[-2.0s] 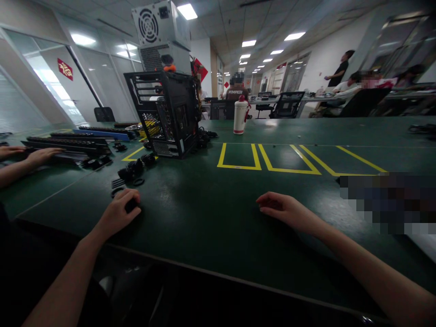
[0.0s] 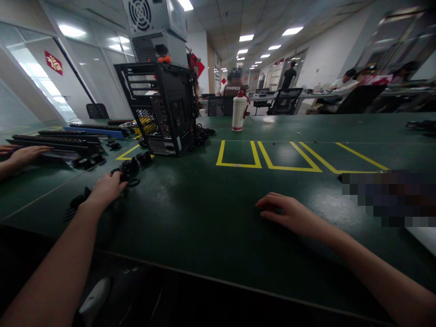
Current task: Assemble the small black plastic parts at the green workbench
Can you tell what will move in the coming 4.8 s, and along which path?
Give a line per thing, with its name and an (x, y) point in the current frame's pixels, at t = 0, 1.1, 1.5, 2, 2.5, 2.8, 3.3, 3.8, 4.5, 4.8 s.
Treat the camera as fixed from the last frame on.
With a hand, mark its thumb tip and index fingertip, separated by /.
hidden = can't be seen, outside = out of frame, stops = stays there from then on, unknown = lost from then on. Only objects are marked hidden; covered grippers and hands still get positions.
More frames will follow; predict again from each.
black cylindrical plastic connector: (129, 167) (130, 168) (147, 172) (206, 190) (194, 189) (194, 189) (196, 189) (199, 187) (209, 194) (242, 202)
small black plastic ring: hidden hidden hidden hidden (163, 185) (153, 185) (150, 188) hidden hidden hidden
left hand: (128, 181)/(122, 176) (133, 175)/(128, 169) (155, 179)/(155, 167) (210, 199)/(216, 183) (172, 192)/(169, 178) (157, 188)/(158, 182) (200, 200)/(201, 177) (207, 199)/(208, 176) (219, 205)/(218, 180) (254, 220)/(249, 180)
right hand: (263, 214)/(258, 209) (264, 216)/(258, 211) (263, 216)/(256, 211) (265, 216)/(257, 211) (264, 217)/(257, 211) (264, 216)/(256, 211) (264, 216)/(257, 212) (264, 218)/(256, 212) (259, 214)/(252, 207) (253, 212)/(248, 197)

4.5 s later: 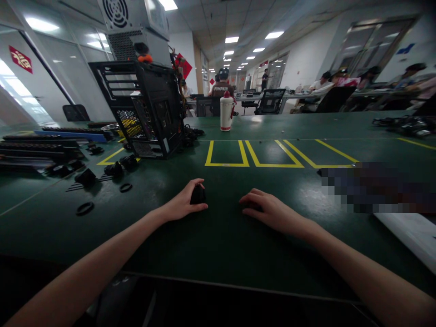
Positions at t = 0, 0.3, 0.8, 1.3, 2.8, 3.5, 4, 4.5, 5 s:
black cylindrical plastic connector: (198, 195) (231, 201) (231, 204) (232, 204) (234, 201) stops
left hand: (207, 206)/(205, 181) (240, 218)/(236, 179) (239, 221)/(235, 189) (240, 219)/(234, 196) (243, 216)/(241, 188) (241, 220)/(242, 193) stops
right hand: (245, 212)/(240, 205) (240, 210)/(235, 196) (241, 209)/(237, 198) (242, 210)/(239, 199) (242, 204)/(239, 194) (243, 211)/(241, 201) stops

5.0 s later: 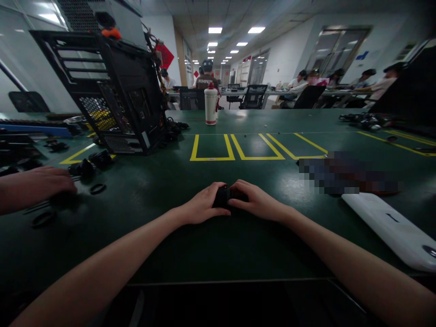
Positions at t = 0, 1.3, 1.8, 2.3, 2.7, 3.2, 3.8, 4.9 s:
black cylindrical plastic connector: (223, 196) (226, 188) stops
left hand: (231, 213)/(228, 185) (236, 204)/(231, 176) (236, 203)/(232, 176) (236, 204)/(231, 176) (236, 203)/(232, 176) (235, 202)/(231, 173) (238, 197)/(227, 174) (239, 201)/(230, 175)
right hand: (230, 203)/(230, 197) (233, 189)/(230, 183) (233, 188)/(231, 184) (233, 189)/(232, 184) (235, 188)/(232, 181) (236, 190)/(231, 181) (234, 184)/(230, 177) (235, 184)/(233, 178)

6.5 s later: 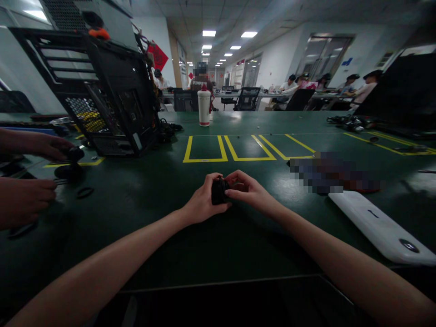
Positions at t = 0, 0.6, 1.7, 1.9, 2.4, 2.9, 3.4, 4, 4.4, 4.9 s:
right hand: (228, 194)/(226, 184) (228, 195)/(226, 181) (230, 198)/(226, 185) (227, 192)/(228, 185) (231, 202)/(227, 186) (231, 204)/(225, 188) (229, 204)/(229, 188) (230, 202)/(229, 184) (231, 204)/(228, 188) (228, 196)/(228, 188)

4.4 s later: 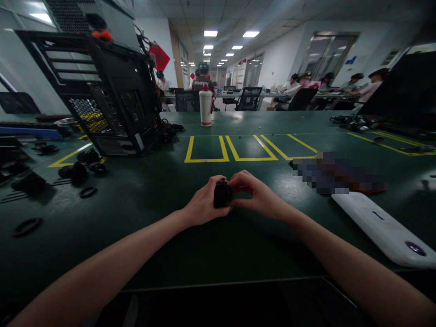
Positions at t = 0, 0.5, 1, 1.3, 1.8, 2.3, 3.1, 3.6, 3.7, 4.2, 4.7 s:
right hand: (232, 204)/(229, 189) (229, 196)/(229, 189) (228, 197)/(230, 187) (229, 202)/(232, 189) (230, 199)/(228, 186) (229, 195)/(225, 182) (228, 188)/(229, 182) (227, 193)/(227, 185) stops

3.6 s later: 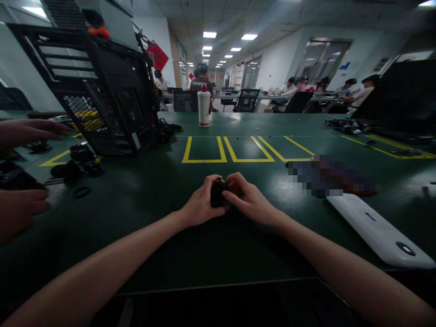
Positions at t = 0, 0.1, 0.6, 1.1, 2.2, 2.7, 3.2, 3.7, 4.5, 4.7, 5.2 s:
right hand: (225, 194)/(224, 186) (225, 194)/(224, 186) (225, 193)/(224, 185) (226, 195)/(226, 183) (226, 196)/(225, 184) (228, 203)/(225, 189) (226, 198)/(227, 187) (225, 194)/(226, 185) (225, 194)/(225, 187) (227, 201)/(225, 186) (227, 197)/(225, 185)

